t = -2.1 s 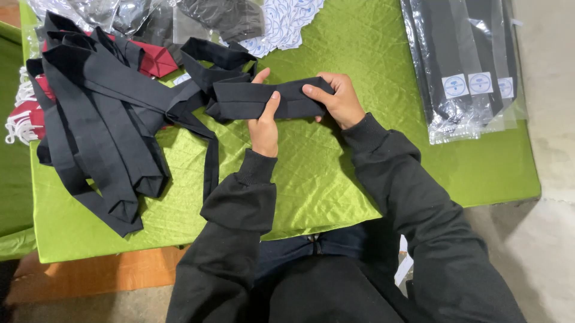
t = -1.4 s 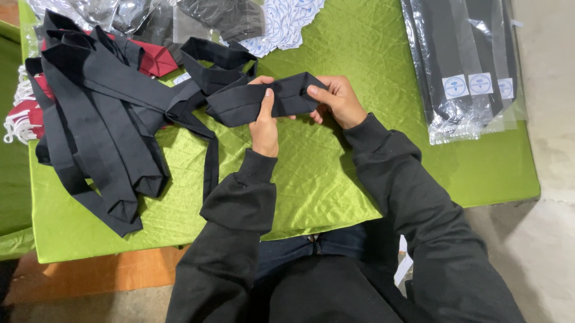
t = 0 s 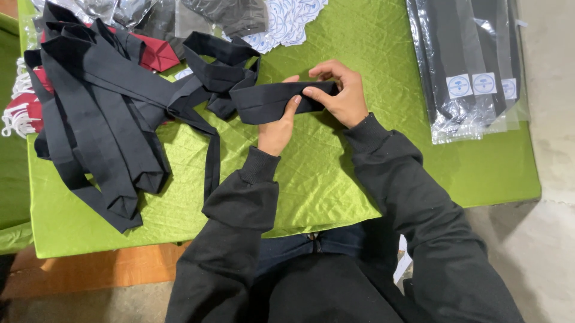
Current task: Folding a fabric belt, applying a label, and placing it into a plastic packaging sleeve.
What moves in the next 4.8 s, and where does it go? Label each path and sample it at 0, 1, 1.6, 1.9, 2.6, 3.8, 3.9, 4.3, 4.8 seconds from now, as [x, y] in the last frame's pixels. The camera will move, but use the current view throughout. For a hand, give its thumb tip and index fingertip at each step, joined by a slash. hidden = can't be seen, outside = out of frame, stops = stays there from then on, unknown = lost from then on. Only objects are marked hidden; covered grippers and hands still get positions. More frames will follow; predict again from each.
black fabric tie (belt): [256, 99] [247, 92] [247, 99] [256, 100] [269, 103] [267, 108] [267, 108] [271, 107] [265, 110]
left hand: [298, 95]/[298, 78] [282, 83]/[289, 73] [273, 87]/[261, 71] [291, 90]/[274, 73] [300, 96]/[290, 77] [300, 97]/[291, 82] [300, 96]/[290, 81] [293, 96]/[279, 72] [292, 96]/[289, 80]
right hand: [304, 87]/[311, 74] [303, 88]/[308, 84] [306, 95]/[303, 85] [320, 70]/[306, 86] [321, 68]/[308, 95] [301, 85]/[307, 72] [312, 76]/[307, 85] [316, 75]/[306, 92] [300, 87]/[304, 81]

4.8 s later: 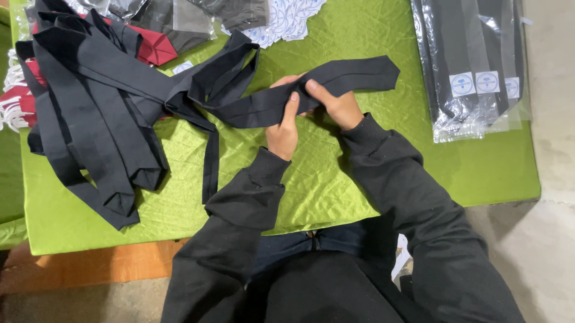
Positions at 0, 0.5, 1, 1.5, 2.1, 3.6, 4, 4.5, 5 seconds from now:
black fabric tie (belt): [266, 106] [268, 105] [271, 107] [294, 93] [301, 92] [301, 95] [304, 92] [305, 91] [307, 87]
left hand: [293, 92]/[290, 76] [298, 96]/[288, 72] [295, 94]/[291, 81] [277, 91]/[277, 79] [284, 93]/[286, 82] [286, 95]/[294, 73] [284, 96]/[270, 67] [294, 93]/[257, 71] [281, 90]/[264, 67]
right hand: [302, 83]/[306, 77] [335, 59]/[311, 77] [298, 92]/[299, 83] [324, 65]/[308, 82] [324, 70]/[310, 84] [312, 78]/[307, 96] [321, 72]/[315, 86] [312, 78]/[304, 89] [322, 73]/[315, 89]

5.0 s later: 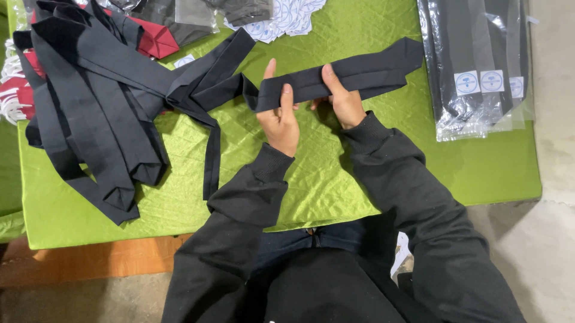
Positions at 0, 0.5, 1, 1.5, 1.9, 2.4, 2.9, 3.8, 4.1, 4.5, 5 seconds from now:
black fabric tie (belt): [311, 83] [327, 81] [318, 82] [321, 82] [341, 78] [354, 74] [358, 77] [369, 80] stops
left hand: [285, 87]/[268, 62] [304, 89]/[265, 60] [281, 85]/[280, 68] [287, 86]/[274, 63] [286, 84]/[293, 70] [279, 83]/[268, 68] [279, 82]/[291, 75] [263, 80]/[280, 81] [290, 84]/[273, 66] [275, 80]/[237, 61] [287, 89]/[250, 66]
right hand: [327, 70]/[318, 86] [305, 87]/[313, 109] [327, 66]/[315, 85] [328, 63]/[318, 82] [298, 78]/[303, 81] [331, 65]/[317, 83] [322, 71]/[311, 90] [320, 76]/[311, 89] [328, 65]/[308, 86] [325, 68]/[307, 90] [306, 87]/[310, 105]

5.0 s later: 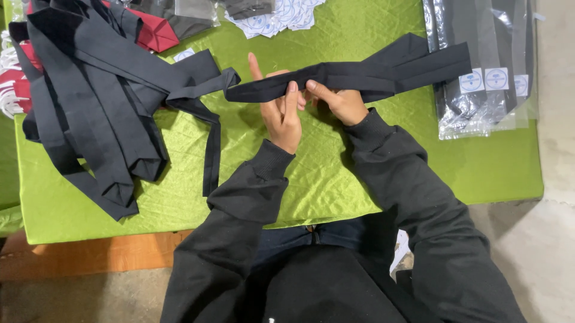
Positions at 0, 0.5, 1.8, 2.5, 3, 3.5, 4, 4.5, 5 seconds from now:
black fabric tie (belt): [370, 78] [371, 71] [377, 73] [379, 69] [379, 69] [383, 69] [387, 68] [394, 67] [397, 67]
left hand: [289, 84]/[251, 60] [296, 85]/[277, 58] [295, 79]/[300, 73] [293, 80]/[296, 73] [291, 80]/[295, 73] [296, 85]/[296, 75] [294, 84]/[301, 81] [299, 80]/[301, 74] [304, 80]/[300, 74]
right hand: [308, 82]/[311, 100] [336, 56]/[317, 75] [313, 71]/[313, 87] [321, 63]/[318, 78] [327, 58]/[310, 82] [307, 80]/[305, 92] [313, 72]/[312, 80] [331, 56]/[315, 83] [318, 65]/[315, 86]

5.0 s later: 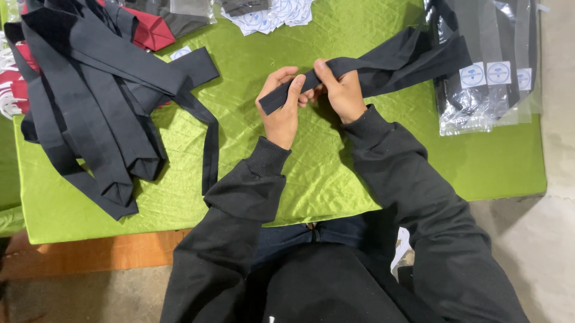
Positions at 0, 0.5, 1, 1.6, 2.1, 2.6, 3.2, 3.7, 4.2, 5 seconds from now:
black fabric tie (belt): [395, 63] [397, 62] [396, 61] [395, 63] [396, 63] [396, 63] [393, 63] [318, 72] [266, 116] [301, 94]
left hand: [301, 77]/[297, 71] [299, 77]/[299, 74] [298, 79]/[312, 80] [282, 80]/[315, 72] [287, 80]/[314, 72] [302, 77]/[314, 74] [288, 75]/[290, 100] [77, 117]/[88, 134] outside [232, 120]/[223, 140]
right hand: [315, 62]/[312, 83] [304, 74]/[309, 89] [311, 65]/[304, 73] [299, 82]/[297, 70] [308, 69]/[297, 76] [300, 84]/[295, 72] [343, 50]/[316, 51] [415, 28]/[389, 17] [365, 37]/[347, 35] [372, 37]/[373, 59]

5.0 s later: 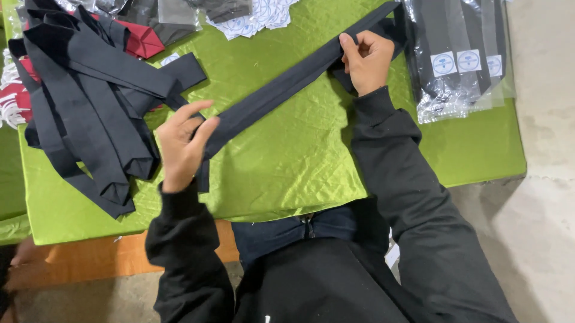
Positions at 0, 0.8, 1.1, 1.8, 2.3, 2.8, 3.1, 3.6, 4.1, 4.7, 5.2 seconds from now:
black fabric tie (belt): [279, 90] [240, 135] [239, 138] [254, 131] [254, 129] [245, 136] [251, 129] [250, 132] [246, 133] stops
left hand: [214, 115]/[207, 135] [78, 195]/[81, 193] [79, 191]/[81, 194] [117, 182]/[109, 183] [111, 181]/[105, 180] [296, 136]/[296, 119] [309, 129]/[304, 108] [314, 110]/[318, 91] [282, 118]/[298, 102] [292, 99]/[298, 94] [329, 138]/[309, 100]
right hand: [342, 34]/[346, 55] [348, 40]/[354, 52] [353, 45]/[362, 54] [400, 26]/[400, 42] [390, 32]/[405, 16] [384, 26]/[410, 2] [386, 22]/[396, 3] [401, 39]/[345, 38] [383, 27]/[355, 29] [378, 26]/[367, 32] [291, 103]/[279, 87]

